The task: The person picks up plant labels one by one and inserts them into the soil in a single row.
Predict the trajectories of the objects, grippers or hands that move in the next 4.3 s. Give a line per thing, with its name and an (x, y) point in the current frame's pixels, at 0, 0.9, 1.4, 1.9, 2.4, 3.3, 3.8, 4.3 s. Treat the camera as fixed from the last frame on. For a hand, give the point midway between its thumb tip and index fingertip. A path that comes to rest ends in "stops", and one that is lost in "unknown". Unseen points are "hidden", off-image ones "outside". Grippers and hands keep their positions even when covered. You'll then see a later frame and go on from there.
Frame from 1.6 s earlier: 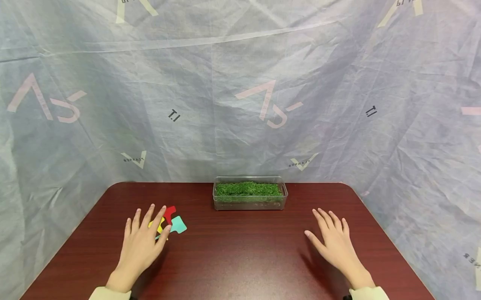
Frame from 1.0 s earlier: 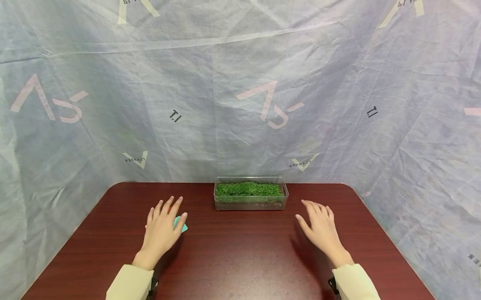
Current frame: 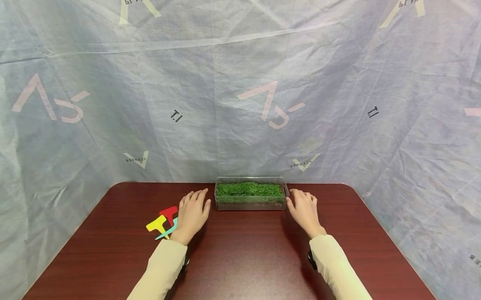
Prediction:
clear plastic planter box with green moss: (251, 193) (251, 193) (251, 194) (251, 194) (250, 196) (248, 208) (247, 216) (247, 222)
left hand: (209, 195) (216, 192) (218, 190) (217, 191) (216, 195) (211, 207) (208, 216) (207, 223)
right hand: (289, 195) (287, 190) (287, 189) (286, 190) (286, 193) (286, 206) (287, 215) (289, 223)

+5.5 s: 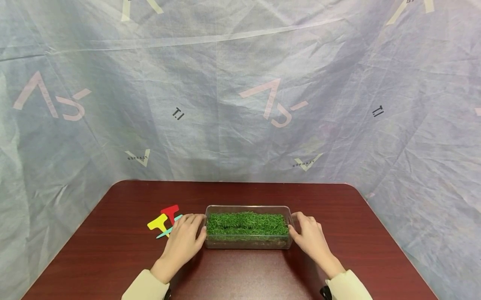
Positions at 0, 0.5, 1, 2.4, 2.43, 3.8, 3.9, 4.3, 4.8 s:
teal T-shaped plant label: (174, 223) (174, 223) (174, 223) (183, 223) (183, 223) (180, 229) (180, 228) (181, 223) (186, 213)
left hand: (206, 223) (196, 216) (185, 220) (184, 222) (184, 222) (179, 220) (178, 219) (179, 217) (184, 208)
right hand: (291, 222) (288, 211) stops

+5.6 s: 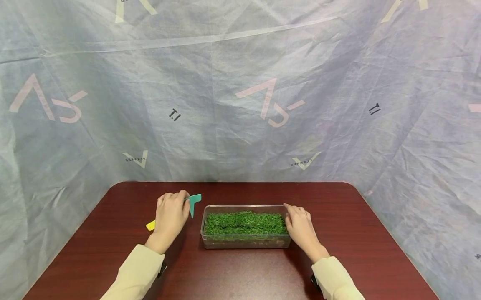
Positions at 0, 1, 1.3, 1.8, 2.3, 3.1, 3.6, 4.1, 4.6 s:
teal T-shaped plant label: (192, 201) (213, 193) (222, 195) (237, 201) (250, 207) (267, 213) (272, 213) (274, 216) (274, 217)
left hand: (189, 200) (209, 191) (218, 194) (234, 199) (248, 205) (264, 210) (269, 210) (271, 213) (272, 214)

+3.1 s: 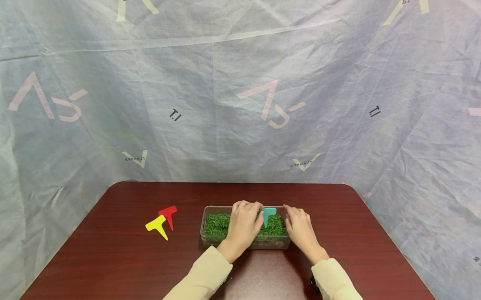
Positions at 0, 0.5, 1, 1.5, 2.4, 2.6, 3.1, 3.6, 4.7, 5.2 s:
left hand: (265, 211) (270, 211) (271, 214) (272, 216) (271, 214) (271, 214) (271, 214) (264, 210) (211, 202) (185, 206)

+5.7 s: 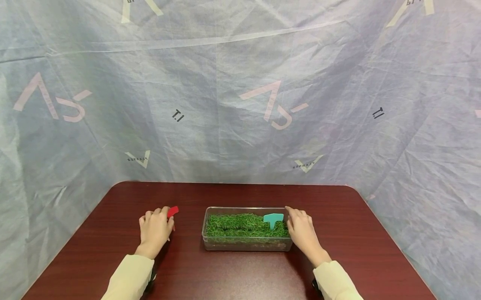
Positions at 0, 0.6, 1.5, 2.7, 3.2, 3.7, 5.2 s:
yellow T-shaped plant label: (158, 225) (158, 225) (162, 224) (161, 224) (163, 222) (167, 219) (194, 199)
left hand: (170, 214) (161, 223) (158, 229) (156, 229) (156, 220) (160, 214) (188, 197)

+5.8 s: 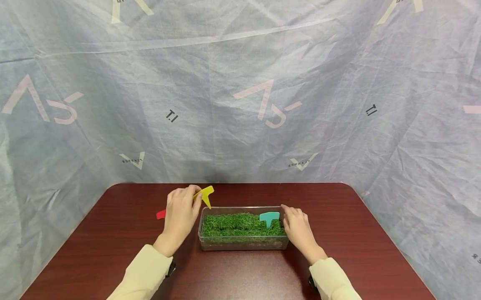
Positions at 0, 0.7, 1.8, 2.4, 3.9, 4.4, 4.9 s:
yellow T-shaped plant label: (205, 194) (228, 205) (245, 217) stops
left hand: (202, 194) (225, 203) (244, 215) stops

